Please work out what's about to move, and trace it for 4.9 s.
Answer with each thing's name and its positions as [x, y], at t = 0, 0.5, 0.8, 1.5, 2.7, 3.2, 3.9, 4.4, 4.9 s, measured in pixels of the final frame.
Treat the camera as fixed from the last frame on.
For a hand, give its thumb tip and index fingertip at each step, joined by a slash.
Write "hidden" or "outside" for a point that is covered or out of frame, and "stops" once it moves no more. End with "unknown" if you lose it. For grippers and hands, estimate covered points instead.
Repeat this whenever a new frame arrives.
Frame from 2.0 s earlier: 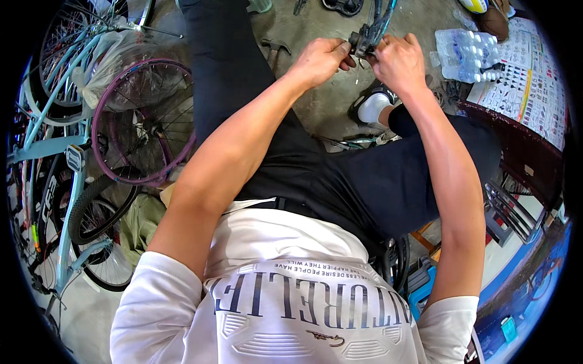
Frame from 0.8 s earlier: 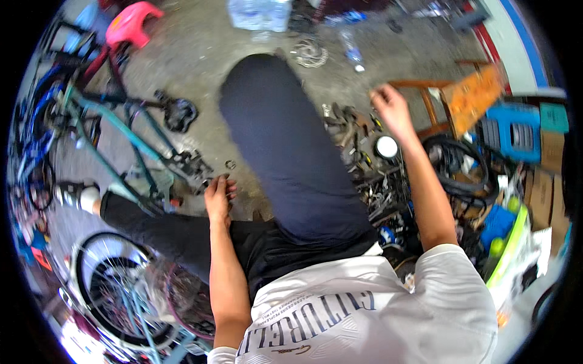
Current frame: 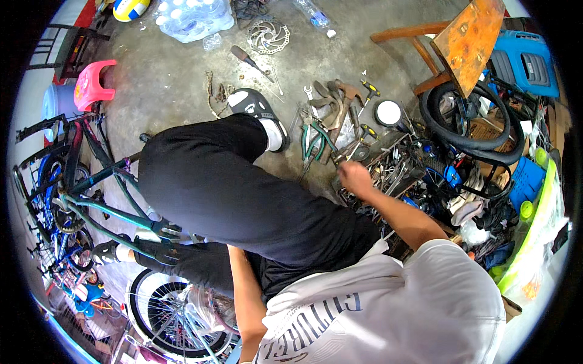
black and yellow T-handle hex wrench: [364, 134] [361, 132] [356, 134] [372, 125] [169, 344] [169, 308] [178, 254] [184, 263] [162, 282]
teal bicycle frame: [108, 187] [109, 184] [109, 190] [113, 189] [99, 201] [103, 165] [108, 167] [109, 164] [108, 169]
left hand: [232, 210]/[228, 204] [237, 212]/[235, 206] [239, 205]/[237, 200] [238, 202]/[239, 198] [178, 305]/[185, 302] [176, 263]/[185, 262] [184, 217]/[195, 219] [199, 218]/[210, 215] [206, 225]/[199, 219]
right hand: [340, 171]/[343, 168] [346, 169]/[344, 165] [343, 167]/[346, 167] [414, 92]/[405, 108] [163, 200]/[155, 184] [163, 149]/[157, 145] [151, 155]/[162, 143] [154, 152]/[165, 141] [160, 171]/[169, 146]

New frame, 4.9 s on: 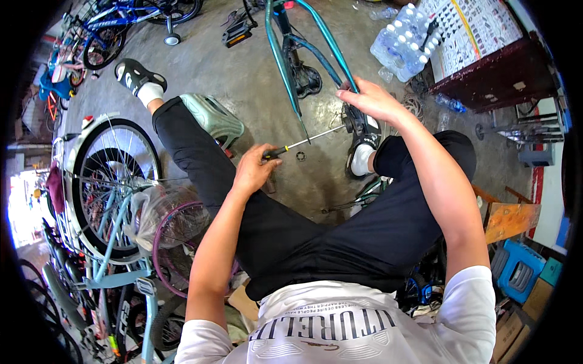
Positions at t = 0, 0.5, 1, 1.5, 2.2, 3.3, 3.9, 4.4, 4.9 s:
teal bicycle frame: [299, 36] [300, 36] [301, 36] [300, 35] [300, 37] [295, 55] [297, 50] [293, 54] [293, 56]
left hand: [278, 160]/[275, 150] [251, 144]/[267, 146] [254, 153]/[262, 148] [249, 146]/[266, 149] [266, 164]/[257, 149] [269, 159]/[265, 148] [245, 145]/[261, 144] [271, 168]/[275, 159] [263, 157]/[266, 144]
right hand: [338, 94]/[346, 92] [334, 78]/[344, 94] stops

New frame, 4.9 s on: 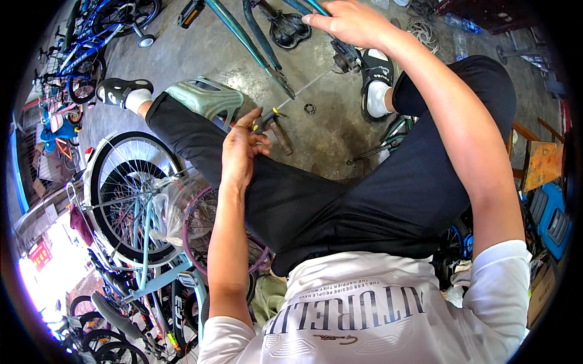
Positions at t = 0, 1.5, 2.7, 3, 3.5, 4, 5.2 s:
teal bicycle frame: [248, 9] [254, 12] [280, 18] [279, 15] [276, 17] [281, 9] [261, 6]
left hand: [254, 126]/[256, 110] [258, 107]/[262, 109] [267, 105]/[270, 107] [270, 107]/[272, 109] [261, 113]/[255, 107] [256, 106]/[261, 103] [256, 112]/[254, 103]
right hand: [303, 19]/[321, 23] [334, 7]/[338, 8] [372, 72]/[359, 44] [373, 78]/[357, 42] [373, 77]/[363, 44] [370, 75]/[371, 55] [368, 76]/[366, 50]

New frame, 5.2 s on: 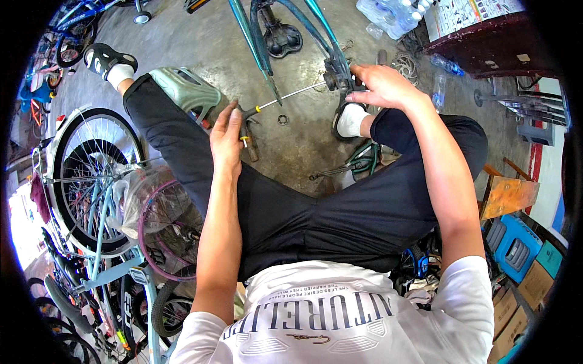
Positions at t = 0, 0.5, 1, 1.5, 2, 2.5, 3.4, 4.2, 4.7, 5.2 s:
teal bicycle frame: [271, 11] [265, 7] [264, 11] [262, 11] outside outside outside outside outside outside
left hand: [238, 112]/[235, 103] [242, 124]/[229, 99] [249, 120]/[232, 100] [231, 111]/[235, 105] [233, 132]/[226, 106] [230, 118]/[236, 118] [233, 115]/[244, 118] [246, 127]/[249, 118] [240, 125]/[241, 107] [242, 125]/[242, 108]
right hand: [351, 98]/[355, 74] [354, 95]/[355, 73] [353, 97]/[354, 72] [352, 98]/[348, 69] [350, 96]/[344, 68] [349, 98]/[342, 68] [349, 80]/[344, 70] [347, 97]/[346, 74] [350, 97]/[344, 68] [351, 84]/[347, 73]

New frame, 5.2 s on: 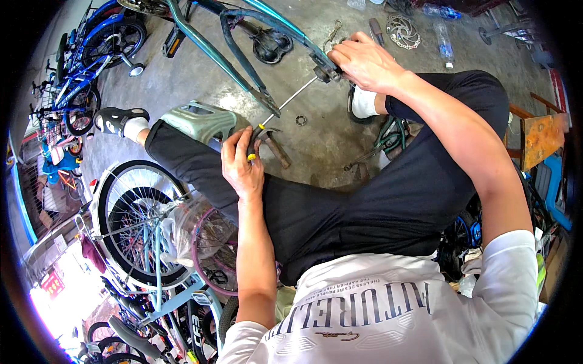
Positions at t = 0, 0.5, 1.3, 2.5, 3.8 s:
left hand: [256, 143]/[249, 128] [255, 140]/[246, 128] [255, 139]/[245, 129] [241, 142]/[242, 134] [240, 139]/[243, 130]
right hand: [346, 68]/[337, 58] [361, 83]/[343, 51] [345, 77]/[336, 57] [353, 87]/[353, 69] [350, 82]/[340, 57]

